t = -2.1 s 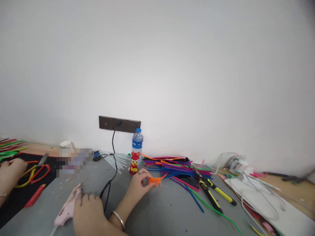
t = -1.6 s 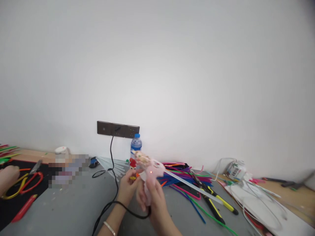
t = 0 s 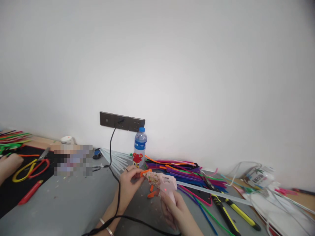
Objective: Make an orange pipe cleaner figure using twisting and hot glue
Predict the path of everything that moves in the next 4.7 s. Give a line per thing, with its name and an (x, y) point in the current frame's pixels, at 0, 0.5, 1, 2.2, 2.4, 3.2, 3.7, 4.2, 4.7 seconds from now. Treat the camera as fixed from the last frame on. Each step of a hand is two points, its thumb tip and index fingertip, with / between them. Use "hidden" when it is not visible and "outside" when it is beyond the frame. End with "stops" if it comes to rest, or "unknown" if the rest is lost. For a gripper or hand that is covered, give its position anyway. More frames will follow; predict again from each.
pink hot glue gun: (165, 184) (166, 183) (167, 182) (169, 182) (169, 182) (169, 182) (174, 179) (170, 181) (171, 181)
right hand: (161, 191)/(160, 201) (163, 190)/(159, 199) (164, 189)/(163, 199) (166, 189)/(166, 201) (166, 188)/(167, 204) (165, 188)/(166, 202) (171, 185)/(166, 193) (167, 188)/(167, 202) (167, 187)/(167, 204)

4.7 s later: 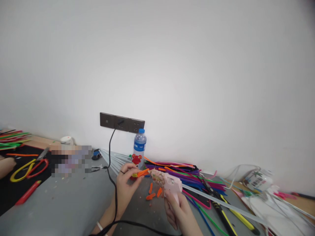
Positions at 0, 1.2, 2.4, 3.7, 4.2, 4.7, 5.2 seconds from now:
pink hot glue gun: (170, 183) (170, 183) (81, 186) (72, 213) stops
folded orange pipe cleaner body: (142, 173) (142, 171) (151, 184) (145, 174) (146, 174) (150, 182) (152, 187)
small orange pipe cleaner piece: (151, 188) (151, 188) (151, 188) hidden (160, 179) (165, 179) (168, 180)
left hand: (140, 174)/(142, 174) (140, 173)/(141, 173) (149, 184)/(148, 183) (145, 176)/(143, 179) (146, 177)/(144, 179) (149, 183)/(148, 185) (151, 188)/(150, 188)
right hand: (166, 189)/(166, 206) (167, 190)/(167, 206) (82, 202)/(96, 173) (156, 189)/(148, 190) (160, 180)/(161, 184) (166, 180)/(166, 184) (168, 181)/(169, 184)

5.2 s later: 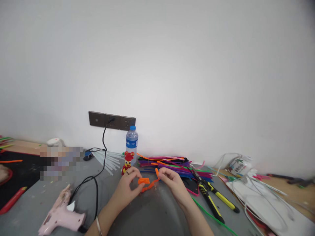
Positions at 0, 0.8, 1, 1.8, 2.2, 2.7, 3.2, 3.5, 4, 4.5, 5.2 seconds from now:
small orange pipe cleaner piece: (157, 173) (148, 180) (147, 181) (147, 184) (147, 185) (146, 185) (145, 185) (145, 185) (145, 186) (145, 181) (144, 179)
left hand: (142, 182)/(142, 182) (143, 184)/(143, 184) (143, 186)/(144, 185) (144, 188)/(145, 188) (144, 188)/(146, 188) (145, 188)/(145, 189) (145, 189)/(145, 189) (146, 191)/(145, 189) (148, 191)/(144, 191) (145, 185)/(142, 186) (143, 184)/(142, 182)
right hand: (158, 173)/(159, 177) (152, 178)/(154, 180) (150, 181)/(151, 182) (149, 181)/(152, 188) (149, 182)/(151, 189) (148, 183)/(151, 189) (148, 185)/(151, 190) (148, 185)/(150, 191) (147, 186)/(150, 191) (156, 175)/(154, 175) (145, 184)/(146, 179)

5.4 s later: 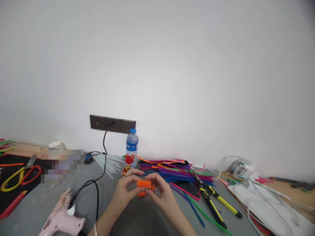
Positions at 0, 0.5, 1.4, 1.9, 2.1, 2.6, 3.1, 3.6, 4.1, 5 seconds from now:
folded orange pipe cleaner body: (144, 185) (145, 190) (144, 191) (144, 191) (144, 192) (144, 192) (143, 192) (144, 192) (144, 192) (147, 190)
small orange pipe cleaner piece: (145, 182) (146, 189) (144, 190) (144, 191) (144, 191) (144, 191) (144, 191) (144, 191) (144, 191) (147, 188)
left hand: (144, 187)/(142, 186) (146, 194)/(145, 193) (145, 194)/(144, 194) (144, 193)/(143, 195) (144, 193)/(144, 195) (144, 193)/(144, 195) (143, 191)/(144, 195) (143, 192)/(144, 195) (143, 192)/(144, 195) (146, 191)/(145, 190)
right hand: (145, 189)/(146, 181) (149, 188)/(149, 191) (148, 190)/(147, 193) (149, 190)/(147, 193) (150, 191)/(147, 193) (150, 191)/(147, 192) (150, 191)/(146, 192) (150, 191)/(146, 192) (150, 191)/(146, 192) (151, 183)/(149, 184)

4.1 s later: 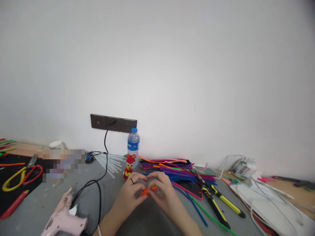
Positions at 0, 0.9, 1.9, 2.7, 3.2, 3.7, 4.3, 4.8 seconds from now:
folded orange pipe cleaner body: (146, 191) (149, 189) (147, 191) (148, 189) (150, 187) (152, 184) (151, 179) (145, 185)
small orange pipe cleaner piece: (146, 191) (149, 188) (147, 190) (148, 188) (150, 186) (152, 184) (151, 178) (146, 183)
left hand: (145, 191)/(146, 195) (148, 191)/(147, 190) (148, 195)/(145, 194) (144, 190)/(143, 189) (146, 191)/(147, 189) (147, 192)/(148, 186) (145, 188)/(145, 177) (147, 188)/(146, 186)
right hand: (152, 191)/(148, 192) (153, 182)/(151, 184) (149, 190)/(149, 192) (149, 190)/(148, 189) (153, 191)/(149, 186) (153, 185)/(149, 183) (154, 180)/(153, 178) (150, 186)/(148, 181)

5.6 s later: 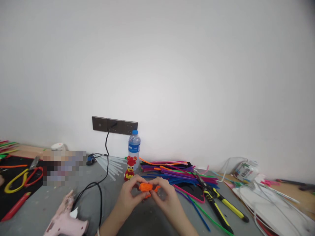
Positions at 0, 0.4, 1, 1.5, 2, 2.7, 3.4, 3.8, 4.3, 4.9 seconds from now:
folded orange pipe cleaner body: (146, 187) (146, 187) (147, 187) (148, 187) (147, 189) (147, 190) (147, 190) (147, 187) (148, 188) (151, 184)
small orange pipe cleaner piece: (146, 186) (147, 185) (147, 186) (148, 185) (148, 187) (148, 189) (148, 189) (148, 186) (148, 187) (152, 182)
right hand: (152, 190)/(148, 187) (153, 189)/(148, 186) (156, 188)/(150, 185) (156, 188)/(150, 185) (155, 189)/(149, 186) (155, 188)/(148, 188) (156, 188)/(149, 189) (151, 190)/(149, 183) (152, 190)/(150, 188) (158, 185)/(154, 183)

